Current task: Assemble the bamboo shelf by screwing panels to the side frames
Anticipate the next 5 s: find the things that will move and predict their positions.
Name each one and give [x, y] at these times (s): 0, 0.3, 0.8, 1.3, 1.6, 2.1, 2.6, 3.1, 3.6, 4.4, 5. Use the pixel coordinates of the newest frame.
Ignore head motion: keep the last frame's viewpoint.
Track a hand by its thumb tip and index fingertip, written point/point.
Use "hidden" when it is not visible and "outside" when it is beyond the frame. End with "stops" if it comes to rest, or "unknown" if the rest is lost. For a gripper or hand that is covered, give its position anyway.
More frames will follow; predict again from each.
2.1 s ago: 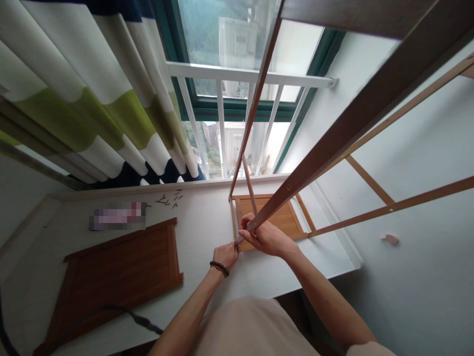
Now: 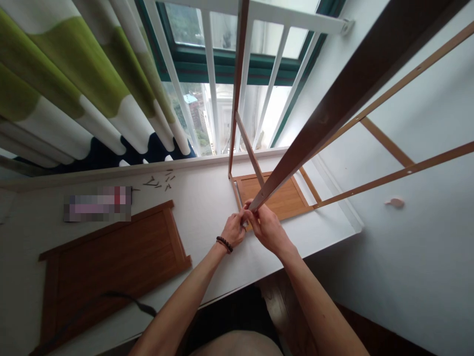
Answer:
bamboo ladder-style side frame: [270, 129] [281, 137] [309, 129] [310, 131] [305, 130] [297, 134] [315, 139] [302, 138] [314, 139] [203, 100] [273, 126]
left hand: [244, 225]/[246, 208] [247, 220]/[247, 217] [246, 219]/[246, 218] [242, 217]/[242, 221] [241, 217]/[241, 221] [242, 218]/[242, 221] [242, 218]/[243, 221] [242, 218]/[243, 222] [241, 218]/[242, 222] [237, 215]/[239, 219] [241, 214]/[239, 218]
right hand: [248, 212]/[244, 205] [251, 216]/[247, 203] [255, 213]/[256, 197] [245, 223]/[246, 204] [268, 224]/[272, 212] [266, 225]/[268, 214] [265, 226]/[268, 215] [260, 228]/[268, 214] [256, 230]/[267, 215] [248, 230]/[253, 225] [246, 231]/[246, 217]

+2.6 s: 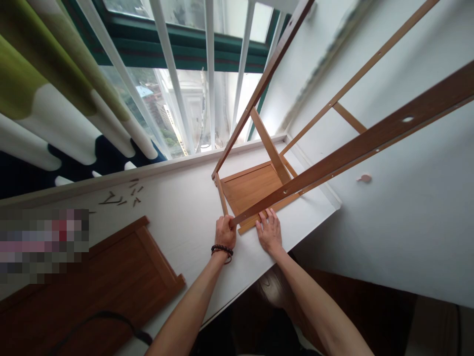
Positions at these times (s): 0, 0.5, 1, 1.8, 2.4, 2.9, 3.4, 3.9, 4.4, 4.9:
bamboo ladder-style side frame: [296, 129] [283, 128] [294, 129] [166, 89] [257, 118] [222, 97] [154, 110] [217, 100] [171, 110] [193, 118]
small bamboo shelf panel: [257, 194] [257, 194] [256, 192] [258, 198] [262, 200] [264, 199] [265, 199] [263, 196] [263, 196] [266, 199]
left hand: [234, 220]/[235, 223] [233, 220]/[234, 224] [232, 220]/[233, 224] [228, 218]/[230, 222] [233, 217]/[230, 220] [227, 215]/[225, 218] stops
right hand: [258, 222]/[259, 211] [253, 226]/[259, 211] [250, 229]/[258, 211] [241, 231]/[245, 224] [240, 232]/[237, 218] [238, 225]/[239, 217] [240, 226]/[241, 217] [235, 228]/[230, 208] [234, 223]/[231, 216] [239, 226]/[233, 220]

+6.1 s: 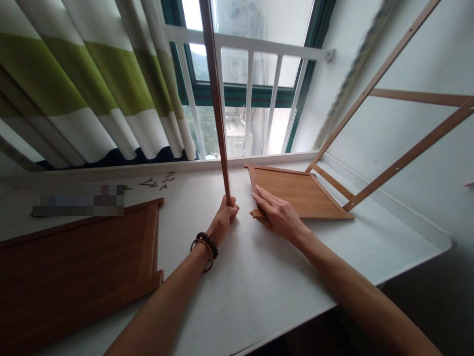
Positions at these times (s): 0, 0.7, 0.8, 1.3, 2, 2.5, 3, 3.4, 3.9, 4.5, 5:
bamboo ladder-style side frame: [214, 69] [239, 68] [242, 68] [255, 65] [240, 64] [251, 65] [211, 63] [237, 64] [239, 66] [236, 68] [247, 68]
small bamboo shelf panel: [295, 194] [292, 194] [292, 194] [292, 194] [292, 193] [292, 193] [293, 193] [290, 192] [288, 189] stops
left hand: [236, 211]/[233, 206] [242, 209]/[238, 209] [245, 210]/[241, 210] [247, 210]/[246, 211] [249, 209]/[246, 211] [252, 219]/[247, 210] [246, 224]/[244, 212] [246, 227]/[246, 212] [246, 221]/[245, 207] stops
right hand: [255, 215]/[252, 197] [257, 211]/[250, 200] [257, 211]/[250, 201] [257, 211]/[250, 201] [256, 211]/[249, 202] [255, 211]/[248, 202] [254, 214]/[247, 208] stops

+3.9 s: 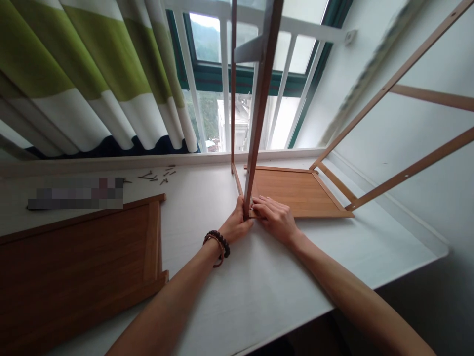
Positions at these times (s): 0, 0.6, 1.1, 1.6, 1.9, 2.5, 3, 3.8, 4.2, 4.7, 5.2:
bamboo ladder-style side frame: [251, 50] [248, 52] [261, 53] [222, 51] [246, 54] [228, 51] [261, 59] [306, 83] [280, 66] [255, 56] [231, 53]
right hand: [257, 212]/[251, 207] [256, 209]/[251, 207] [257, 209]/[251, 207] [256, 210]/[250, 209] [258, 214]/[250, 210] [257, 217]/[251, 213] [257, 218]/[251, 213] [259, 219]/[253, 215] stops

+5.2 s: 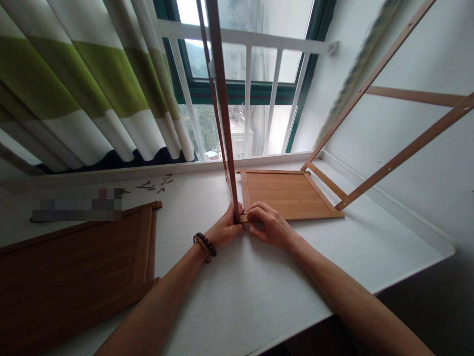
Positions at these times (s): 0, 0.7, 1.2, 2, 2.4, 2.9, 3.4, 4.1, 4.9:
bamboo ladder-style side frame: [215, 69] [231, 74] [234, 71] [241, 74] [241, 70] [246, 72] [240, 70] [248, 69] [274, 71]
small bamboo shelf panel: [285, 195] [289, 195] [289, 195] [290, 194] [294, 194] [296, 195] [306, 195] stops
left hand: [242, 228]/[241, 214] [242, 229]/[243, 213] [242, 229]/[245, 211] [248, 230]/[246, 215] [255, 227]/[249, 209] [256, 226]/[252, 206] [242, 228]/[236, 199] [244, 222]/[245, 220] [259, 217]/[254, 208]
right hand: [251, 224]/[247, 221] [265, 185]/[262, 177] [229, 146]/[222, 141] [254, 125]/[237, 150] [255, 124]/[237, 143] [258, 127]/[242, 148] [254, 128]/[242, 151] [262, 127]/[247, 150] [289, 120]/[267, 145]

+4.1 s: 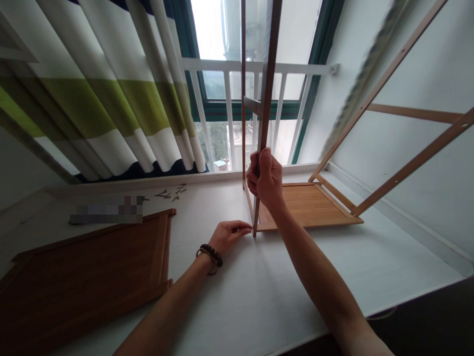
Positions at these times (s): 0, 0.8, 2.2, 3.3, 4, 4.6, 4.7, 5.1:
bamboo ladder-style side frame: [255, 105] [276, 104] [268, 107] [275, 107] stops
small metal hex key: hidden hidden hidden [180, 176] [254, 222] stops
left hand: [250, 230]/[252, 229] [265, 226]/[260, 217] [161, 202]/[166, 197] [183, 180]/[183, 181] [252, 218]/[246, 216] [255, 222]/[247, 223] stops
right hand: [266, 148]/[254, 166] [289, 141]/[272, 161] [262, 162]/[271, 179] [265, 158]/[274, 175] stops

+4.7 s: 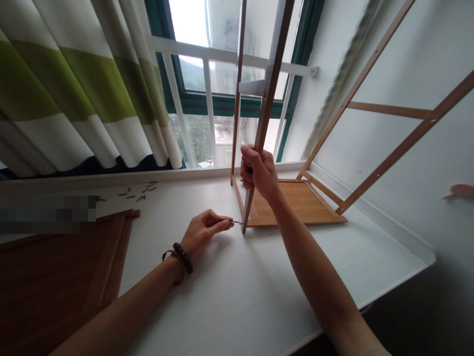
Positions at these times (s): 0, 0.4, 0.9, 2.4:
right hand: [240, 145]/[252, 167] [239, 145]/[250, 166] [239, 145]/[250, 166] [253, 137]/[249, 165]

